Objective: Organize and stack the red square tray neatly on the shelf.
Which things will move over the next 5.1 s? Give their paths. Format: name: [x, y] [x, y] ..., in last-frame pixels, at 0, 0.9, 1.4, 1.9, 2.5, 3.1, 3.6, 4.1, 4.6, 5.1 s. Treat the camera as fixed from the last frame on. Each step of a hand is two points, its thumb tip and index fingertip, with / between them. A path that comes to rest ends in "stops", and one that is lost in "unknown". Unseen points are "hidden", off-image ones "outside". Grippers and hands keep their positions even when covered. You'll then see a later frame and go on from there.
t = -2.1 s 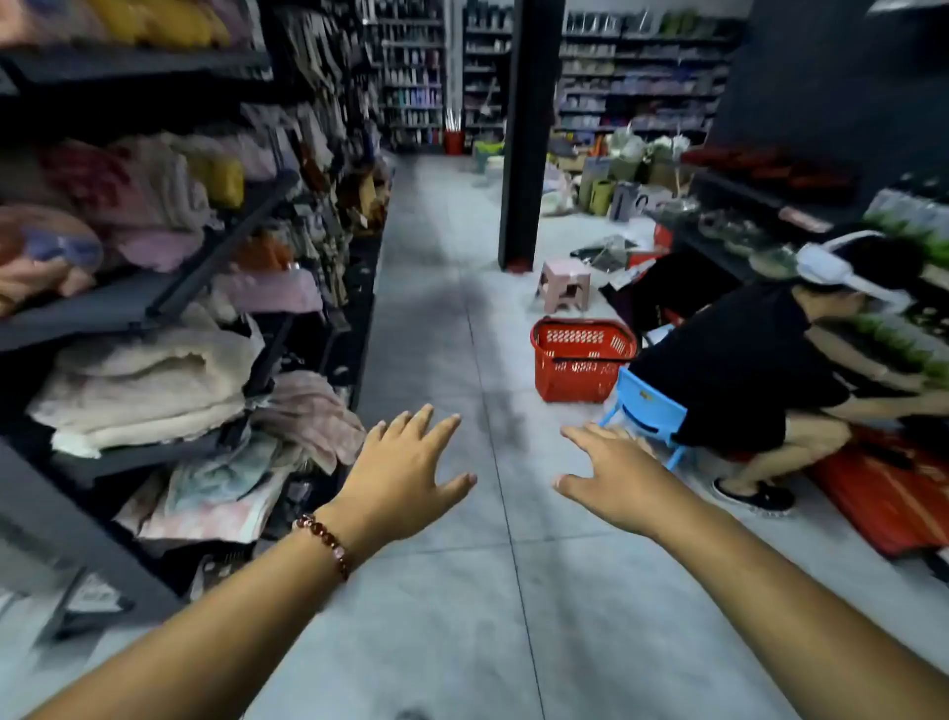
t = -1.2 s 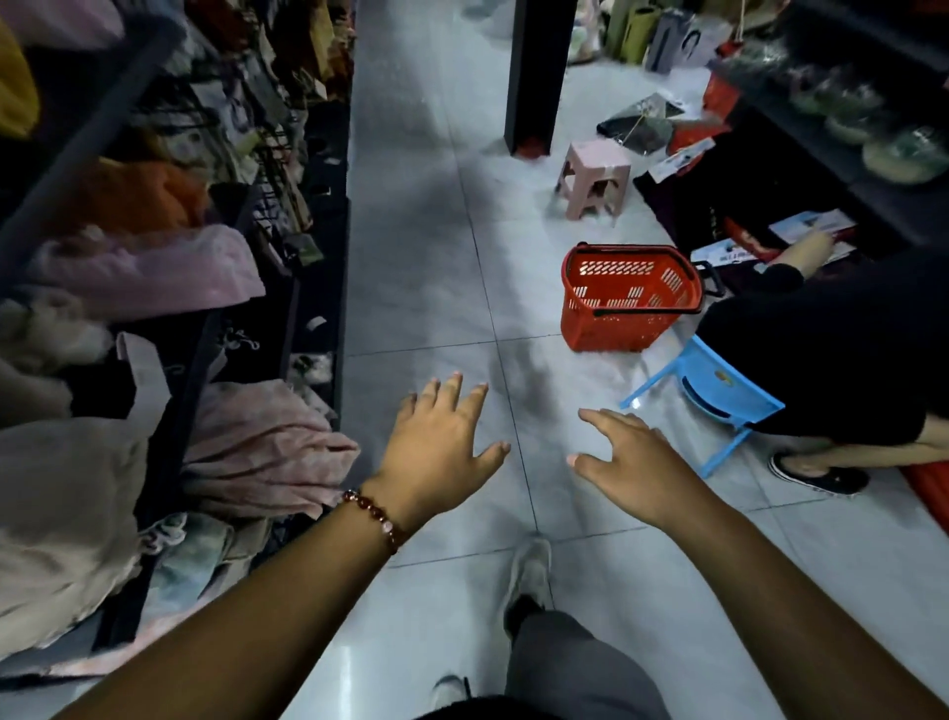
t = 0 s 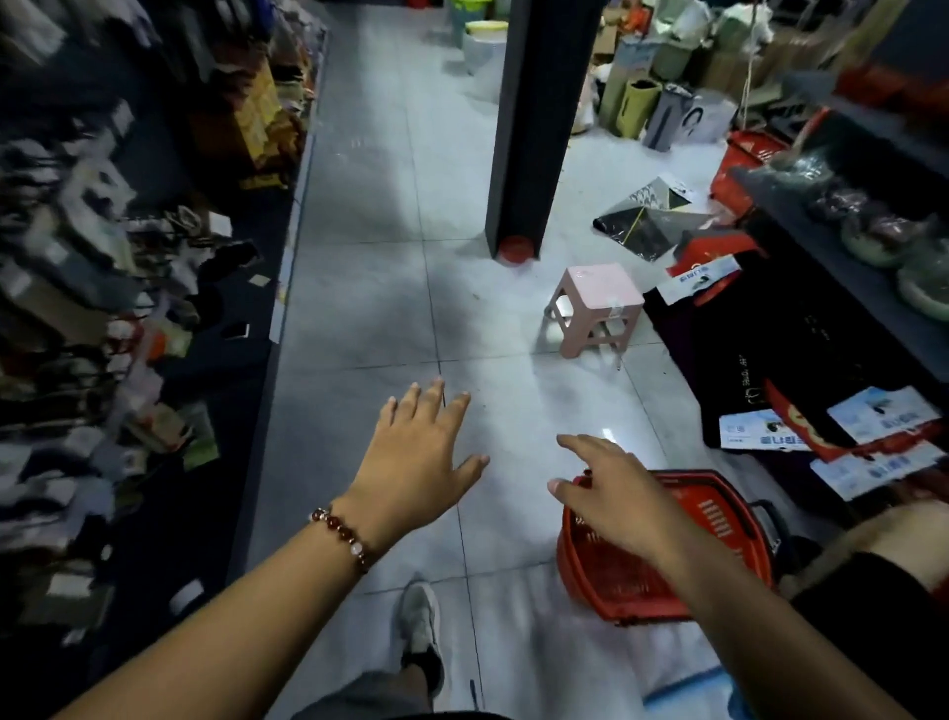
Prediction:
red square tray with gold 年年有余 lettering: hidden outside outside outside outside outside outside outside outside [886, 67]
left hand: [487, 449]/[465, 382] [593, 183]/[589, 159] [658, 126]/[657, 108] [786, 64]/[798, 55] outside outside [929, 66]/[947, 65] [947, 62]/[946, 65] [934, 38]/[939, 36] [866, 51]/[868, 52]
right hand: [550, 475]/[556, 429] [637, 212]/[647, 207] [692, 142]/[702, 139] [798, 86]/[816, 83] outside outside [942, 68]/outside outside outside [903, 58]/[895, 57]

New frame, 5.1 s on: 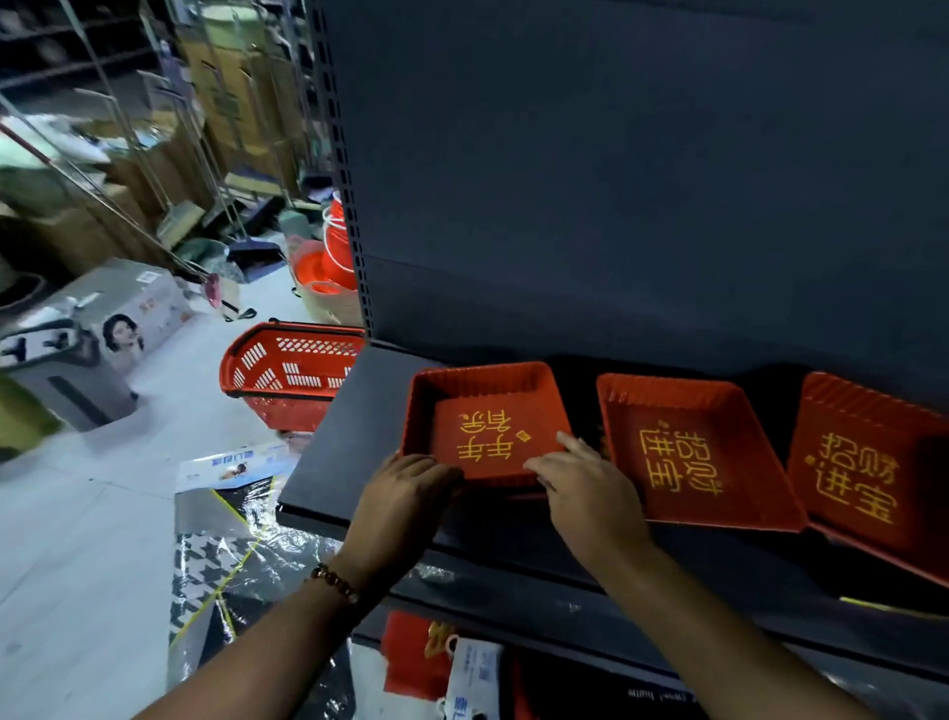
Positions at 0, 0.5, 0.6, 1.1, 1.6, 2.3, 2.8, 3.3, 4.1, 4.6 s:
red square tray with gold 年年有余 lettering: [486, 425] [468, 432] [468, 432] [468, 432] [468, 432] [468, 432] [468, 432] hidden hidden hidden
red square tray with gold 招财进宝 lettering: [694, 453] [694, 453] [694, 453] [694, 453] [694, 453] [663, 464] [509, 431] [477, 431] [435, 423] [435, 423]
left hand: [457, 491]/[459, 482] [417, 515]/[434, 472] [418, 516]/[432, 466] [578, 526]/[588, 443] [669, 537]/[674, 484] [641, 522]/[631, 510] [461, 490]/[459, 474] [404, 498]/[416, 475] [603, 530]/[612, 451] [883, 559]/[887, 506]
right hand: [557, 472]/[525, 458] [507, 502]/[501, 466] [494, 504]/[497, 463] [617, 518]/[628, 450] [759, 544]/[765, 484] [757, 553]/[739, 526] [580, 477]/[556, 463] [505, 494]/[508, 465] [650, 535]/[661, 479] outside

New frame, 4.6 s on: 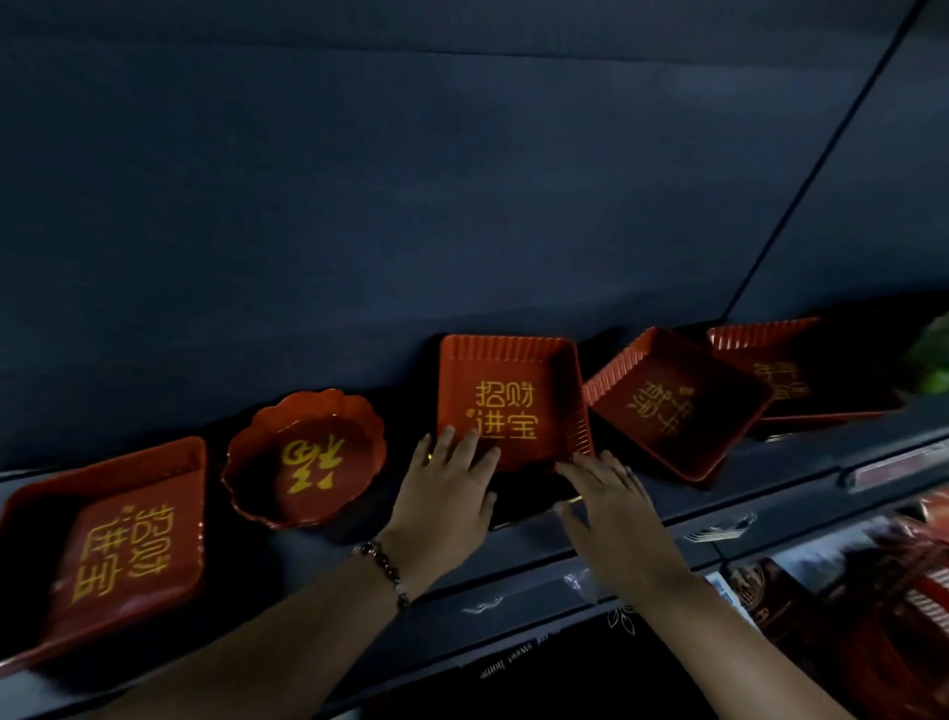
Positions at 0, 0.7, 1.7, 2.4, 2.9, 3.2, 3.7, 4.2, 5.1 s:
red square tray with gold 招财进宝 lettering: [510, 402] [525, 409] [442, 422] [104, 523] [103, 543] stops
red square tray with gold 年年有余 lettering: hidden hidden [516, 402] [516, 402] [516, 402] [516, 402] [516, 402] [486, 412] [368, 474]
left hand: [497, 483]/[497, 435] [502, 474]/[505, 463] [382, 481]/[395, 457] outside/[20, 616] [11, 696]/[28, 649] [112, 640]/[103, 563] [448, 528]/[441, 460] [497, 522]/[485, 495] [271, 586]/[278, 530]
right hand: [556, 494]/[555, 451] [593, 468]/[581, 455] [520, 478]/[484, 459] [174, 567]/[137, 560] [173, 604]/[139, 555] [192, 612]/[153, 539] [520, 535]/[507, 464] [569, 524]/[555, 448] [412, 512]/[386, 501]

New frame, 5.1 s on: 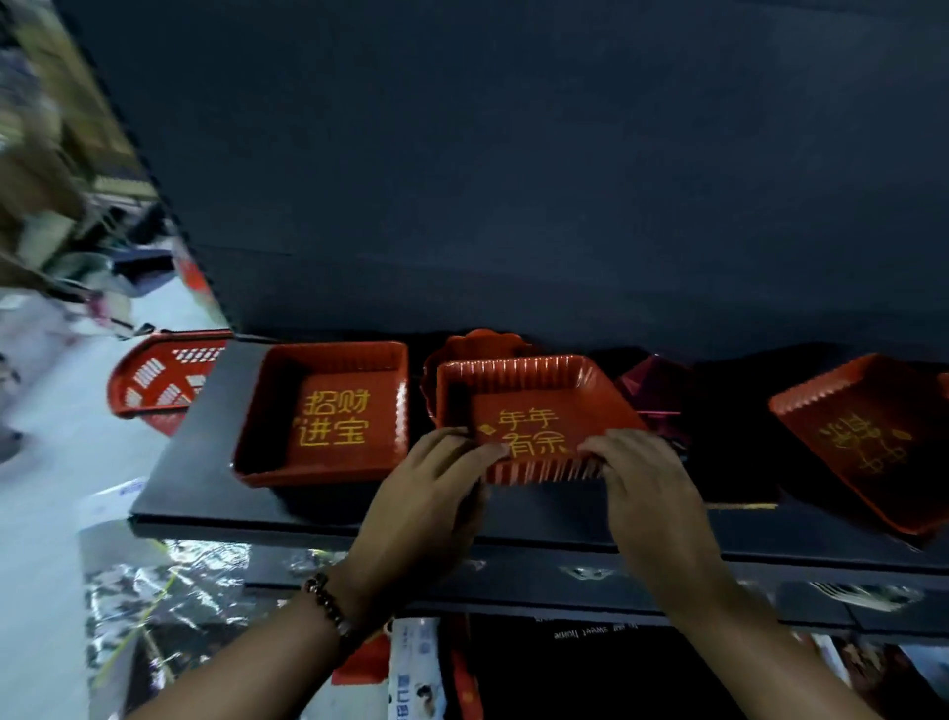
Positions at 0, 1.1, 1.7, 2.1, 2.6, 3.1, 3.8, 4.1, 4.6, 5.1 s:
red square tray with gold 年年有余 lettering: [534, 419] [367, 402] [303, 392] [303, 392] [303, 392] [303, 392] [303, 392] [303, 392] hidden hidden
red square tray with gold 年年有余 lettering: [870, 438] [870, 438] [870, 438] [870, 438] [837, 430] [863, 441] [517, 417] [373, 405] [338, 396] [318, 393]
left hand: [485, 485]/[496, 441] [240, 468]/[262, 450] [540, 505]/[532, 417] [947, 536]/[943, 466] outside/[917, 530] outside/[937, 500] [498, 501]/[489, 477] [301, 471]/[309, 450] [247, 482]/[261, 436] [314, 474]/[295, 405]
right hand: [614, 462]/[588, 445] [338, 483]/[331, 430] [572, 505]/[586, 437] outside outside outside [603, 486]/[588, 482] [417, 462]/[399, 451] [346, 461]/[340, 435] [350, 475]/[355, 415]

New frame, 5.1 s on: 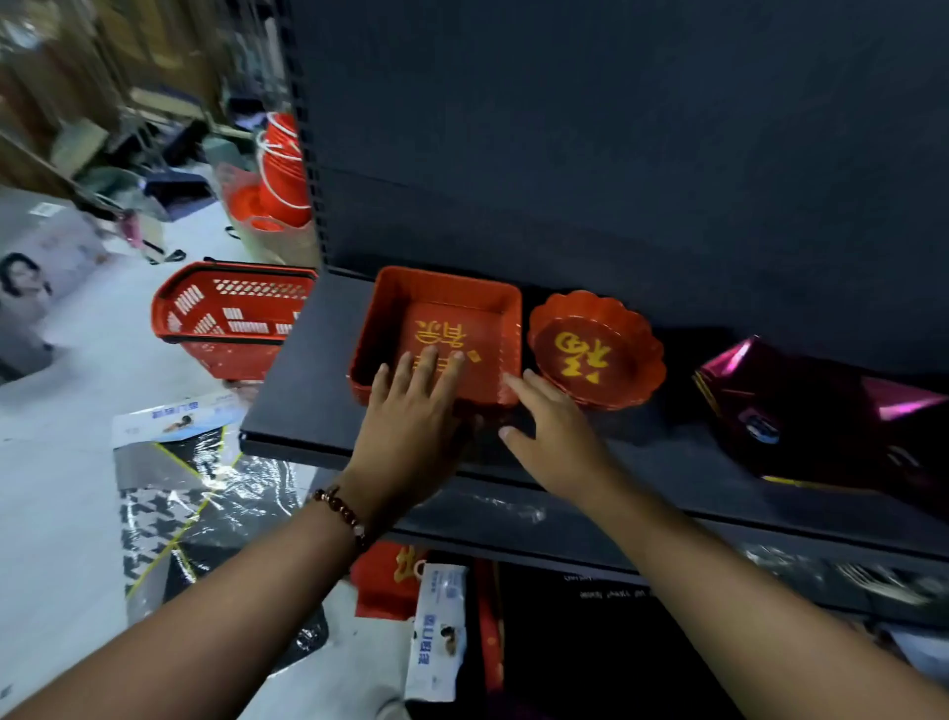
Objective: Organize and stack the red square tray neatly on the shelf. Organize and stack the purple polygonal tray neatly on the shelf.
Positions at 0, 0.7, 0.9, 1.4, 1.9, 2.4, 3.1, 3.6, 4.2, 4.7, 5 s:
red square tray with gold 年年有余 lettering: outside outside outside outside outside outside [570, 351] [453, 330] [440, 332] stops
left hand: [477, 414]/[457, 344] outside outside outside outside outside [569, 413]/[566, 392] [411, 388]/[414, 377] [466, 431]/[456, 366] [819, 497]/[814, 432] outside
right hand: [502, 420]/[506, 362] outside outside outside outside outside [683, 411]/[662, 396] [523, 380]/[500, 370] [539, 434]/[536, 369] [863, 525]/[871, 462] outside

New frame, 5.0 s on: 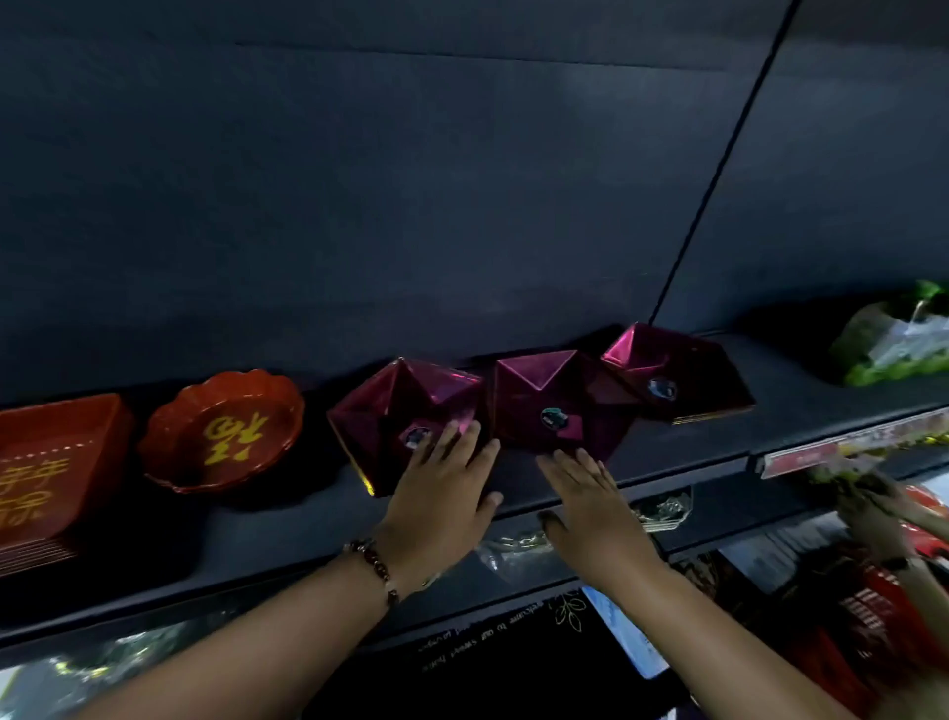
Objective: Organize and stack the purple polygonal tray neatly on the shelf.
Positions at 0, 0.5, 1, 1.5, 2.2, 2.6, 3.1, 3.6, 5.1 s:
translucent purple polygonal tray: [560, 407] [562, 403] [578, 423] [570, 397] [421, 412] [418, 409] [423, 420] [423, 420] hidden
translucent purple polygonal tray: hidden hidden hidden hidden [585, 421] [585, 421] [585, 421] [581, 422] [430, 395]
left hand: [501, 482]/[496, 426] [546, 479]/[560, 460] [611, 465]/[606, 459] [557, 444]/[564, 432] [411, 495]/[425, 474] [429, 502]/[417, 484] [529, 472]/[510, 435] [551, 497]/[545, 498] [402, 459]/[401, 457]
right hand: [541, 499]/[539, 439] [614, 477]/[600, 440] [632, 498]/[619, 484] [619, 446]/[605, 438] [472, 446]/[449, 438] [474, 458]/[455, 439] [552, 456]/[544, 401] [629, 532]/[607, 499] [466, 433]/[449, 433]

